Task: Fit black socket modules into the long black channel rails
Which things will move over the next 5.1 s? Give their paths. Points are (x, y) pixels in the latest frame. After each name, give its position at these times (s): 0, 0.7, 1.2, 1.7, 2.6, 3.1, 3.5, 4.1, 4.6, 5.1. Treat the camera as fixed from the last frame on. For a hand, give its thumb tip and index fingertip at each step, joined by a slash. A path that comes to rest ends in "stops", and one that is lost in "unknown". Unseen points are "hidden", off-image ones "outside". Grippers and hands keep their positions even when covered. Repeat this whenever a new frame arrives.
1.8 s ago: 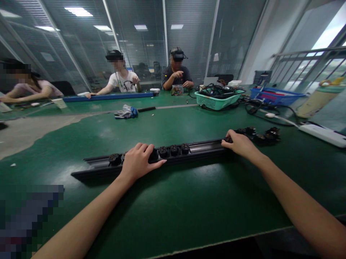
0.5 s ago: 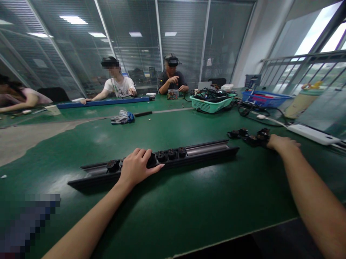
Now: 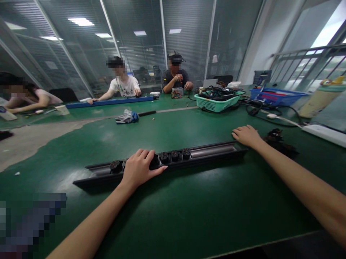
black socket module: (186, 153) (186, 153) (187, 152) (189, 153) (193, 151) (195, 151) (199, 150) (201, 150) (208, 148) (211, 148)
pile of black socket modules: (270, 140) (308, 144) (308, 159) stops
right hand: (233, 133)/(233, 133) (278, 136)/(283, 139) (182, 158)/(182, 150) (182, 156)/(185, 153) (185, 155)/(189, 153) (187, 156)/(190, 153) (192, 155)/(195, 152) (194, 152)/(199, 152) (201, 151)/(205, 149) (205, 150)/(209, 148)

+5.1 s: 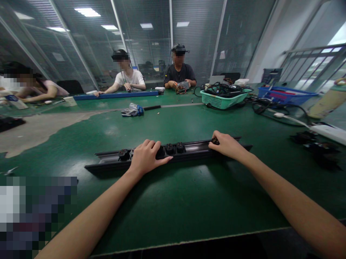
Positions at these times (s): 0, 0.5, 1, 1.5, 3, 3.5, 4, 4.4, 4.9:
black socket module: (215, 142) (216, 141) (227, 140) (236, 138) (286, 138) hidden hidden hidden hidden
right hand: (210, 144)/(214, 142) (210, 144)/(214, 142) (219, 142)/(223, 141) (229, 141)/(232, 139) (278, 135)/(288, 137) (270, 119)/(270, 118) (178, 153)/(176, 146) (177, 151)/(179, 146) (182, 150)/(183, 146)

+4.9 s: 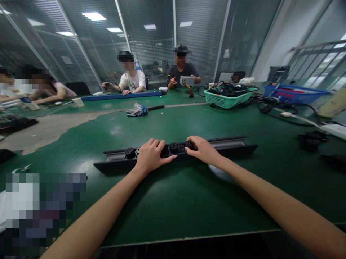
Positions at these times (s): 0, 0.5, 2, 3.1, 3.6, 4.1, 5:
black socket module: (190, 145) (195, 144) (216, 142) (245, 137) (270, 136) hidden hidden
right hand: (186, 149)/(187, 145) (192, 149)/(192, 145) (210, 143)/(212, 141) (238, 140)/(242, 138) (265, 138)/(269, 137) (281, 128)/(281, 134) (169, 150)/(168, 143)

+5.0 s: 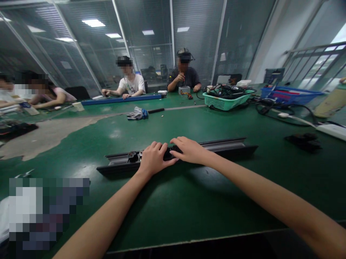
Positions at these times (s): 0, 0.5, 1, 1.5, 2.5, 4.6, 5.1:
black socket module: (175, 150) (181, 148) (198, 146) (204, 146) (215, 143) hidden hidden
right hand: (172, 153)/(171, 146) (177, 152)/(180, 149) (194, 149)/(194, 144) (199, 149)/(198, 145) (210, 145)/(213, 143) unknown

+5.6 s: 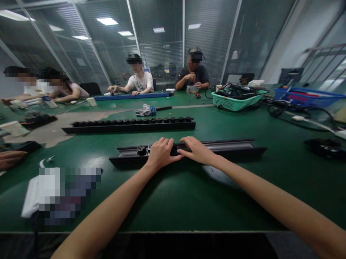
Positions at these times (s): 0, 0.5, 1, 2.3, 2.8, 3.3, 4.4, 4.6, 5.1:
black socket module: (175, 149) (176, 145) (176, 146) (202, 145) (217, 144) (238, 142) (315, 143) hidden hidden
left hand: (182, 154)/(173, 146) (181, 154)/(173, 145) (180, 154)/(173, 146) (184, 155)/(172, 147) (185, 155)/(172, 147) (184, 155)/(172, 147) (184, 155)/(172, 147) (184, 155)/(172, 147) (176, 145)/(162, 142)
right hand: (179, 152)/(179, 145) (170, 152)/(173, 148) (173, 151)/(175, 148) (198, 149)/(199, 146) (213, 148)/(213, 144) (235, 146)/(233, 142) (307, 138)/(315, 141) (277, 138)/(276, 133) (195, 150)/(192, 146)

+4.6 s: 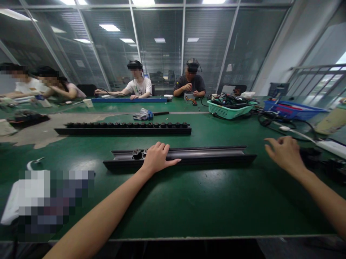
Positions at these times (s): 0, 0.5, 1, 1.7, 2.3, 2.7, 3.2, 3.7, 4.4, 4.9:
black socket module: hidden hidden (185, 153) (199, 151) (220, 149) (225, 149) (233, 148) (248, 147) (261, 148) (281, 148)
black socket module: (138, 154) (136, 155) (171, 152) (178, 152) stops
left hand: (180, 160)/(168, 152) (172, 150)/(158, 146) (176, 153)/(167, 150) (180, 158)/(176, 149) (179, 157)/(175, 150) (178, 156)/(175, 149) stops
right hand: (266, 146)/(265, 141) (190, 155)/(187, 151) (190, 156)/(186, 148) (195, 153)/(194, 148) (217, 153)/(215, 149) (220, 152)/(219, 147) (227, 151)/(228, 148) (241, 150)/(243, 148) (254, 149)/(260, 149) (272, 147)/(281, 147)

